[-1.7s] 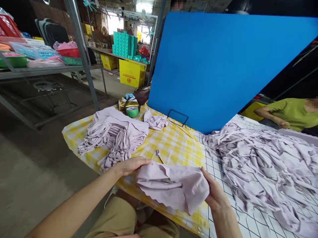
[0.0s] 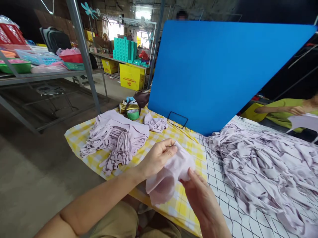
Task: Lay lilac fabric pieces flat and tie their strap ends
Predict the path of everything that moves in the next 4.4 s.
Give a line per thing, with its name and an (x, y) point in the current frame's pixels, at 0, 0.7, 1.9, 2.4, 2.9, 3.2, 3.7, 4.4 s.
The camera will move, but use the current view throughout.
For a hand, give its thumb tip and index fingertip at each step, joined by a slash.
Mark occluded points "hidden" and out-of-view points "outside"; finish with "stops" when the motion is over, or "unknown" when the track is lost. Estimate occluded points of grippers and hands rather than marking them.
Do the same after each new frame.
lilac camisole top: (170, 175) (178, 171) hidden (225, 198) (189, 205) (174, 185) (174, 169) (175, 168)
left hand: (180, 147)/(177, 153) (183, 163)/(185, 149) unknown
right hand: (190, 166)/(180, 163) (199, 163)/(195, 167) unknown

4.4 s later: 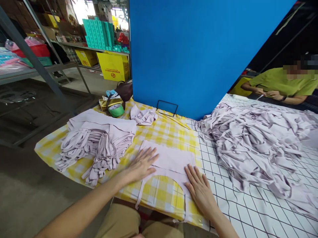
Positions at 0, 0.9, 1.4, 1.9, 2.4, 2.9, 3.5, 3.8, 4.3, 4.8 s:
left hand: (153, 168)/(158, 155) (193, 192)/(197, 173) (192, 192)/(200, 181) (182, 183)/(193, 178) (197, 215)/(198, 215) (191, 211)/(188, 216) (188, 196)/(178, 195) (177, 175)/(178, 173) (176, 169)/(177, 171) (177, 168)/(178, 170)
right hand: (187, 181)/(186, 168) (177, 230)/(171, 232) unknown

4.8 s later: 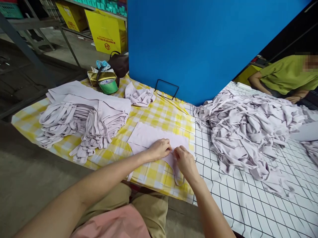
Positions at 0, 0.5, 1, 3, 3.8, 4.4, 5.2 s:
lilac camisole top: (158, 142) (158, 142) (158, 141) (144, 149) (153, 146) (155, 145) (155, 144)
left hand: (170, 151)/(171, 153) (169, 151)/(170, 153) (169, 151)/(170, 152) (140, 153)/(147, 142) (143, 162)/(146, 160) (142, 161)/(145, 162) (139, 162)/(138, 165)
right hand: (178, 152)/(173, 156) (177, 151)/(174, 155) (174, 152)/(170, 153) outside/(118, 220) (140, 160)/(144, 176) (140, 162)/(139, 174) (140, 167)/(145, 155)

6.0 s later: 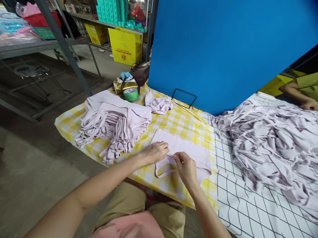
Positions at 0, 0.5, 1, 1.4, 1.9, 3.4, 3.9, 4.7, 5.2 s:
lilac camisole top: (180, 151) (182, 151) (182, 151) (182, 151) (182, 151) (179, 154) (179, 154) (176, 169) (172, 180)
left hand: (165, 154)/(167, 155) (168, 150)/(168, 151) (170, 149)/(167, 151) (168, 148)/(166, 151) (168, 151)/(167, 152) (158, 143)/(160, 132) (159, 136)/(158, 135) (145, 157)/(156, 158) (140, 175)/(150, 177)
right hand: (176, 155)/(173, 158) (174, 151)/(171, 154) (175, 149)/(172, 152) (175, 148)/(170, 151) (172, 150)/(171, 152) (203, 168)/(201, 158) (205, 151)/(209, 154) (220, 190)/(216, 190) (212, 209)/(208, 211)

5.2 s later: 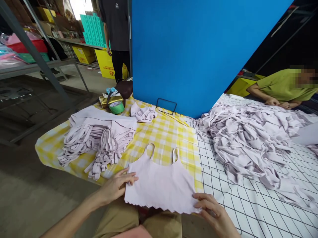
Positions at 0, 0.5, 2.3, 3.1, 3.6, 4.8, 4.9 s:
lilac camisole top: (160, 186) (161, 181) (102, 119) stops
lilac camisole top: hidden hidden (231, 154) (231, 156) (158, 183) (159, 177) (159, 177)
left hand: (127, 186)/(138, 186) (124, 175)/(127, 177) unknown
right hand: (198, 207)/(196, 210) (205, 199)/(201, 198) (227, 157)/(223, 159) (232, 153)/(228, 157) (172, 173)/(168, 166) (185, 177)/(185, 179) (181, 174)/(179, 174)

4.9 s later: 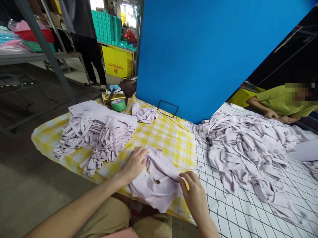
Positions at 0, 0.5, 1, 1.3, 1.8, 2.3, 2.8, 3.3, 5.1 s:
lilac camisole top: (155, 179) (153, 175) (160, 179) (155, 180) (156, 169) (149, 177) (153, 178) (154, 179) (184, 194)
left hand: (145, 158)/(150, 156) (146, 180)/(155, 184) (131, 173)/(136, 175) (136, 169)/(140, 172) (132, 151)/(137, 149) (125, 165)/(130, 166) (131, 162)/(138, 159) (161, 157)/(161, 158) (127, 138)/(121, 141)
right hand: (177, 178)/(175, 178) (175, 166)/(174, 170) (193, 180)/(192, 180) (170, 181)/(166, 176) (176, 183)/(169, 180) (160, 172)/(156, 173) (177, 157)/(176, 160) (159, 209)/(157, 200) (216, 173)/(218, 175)

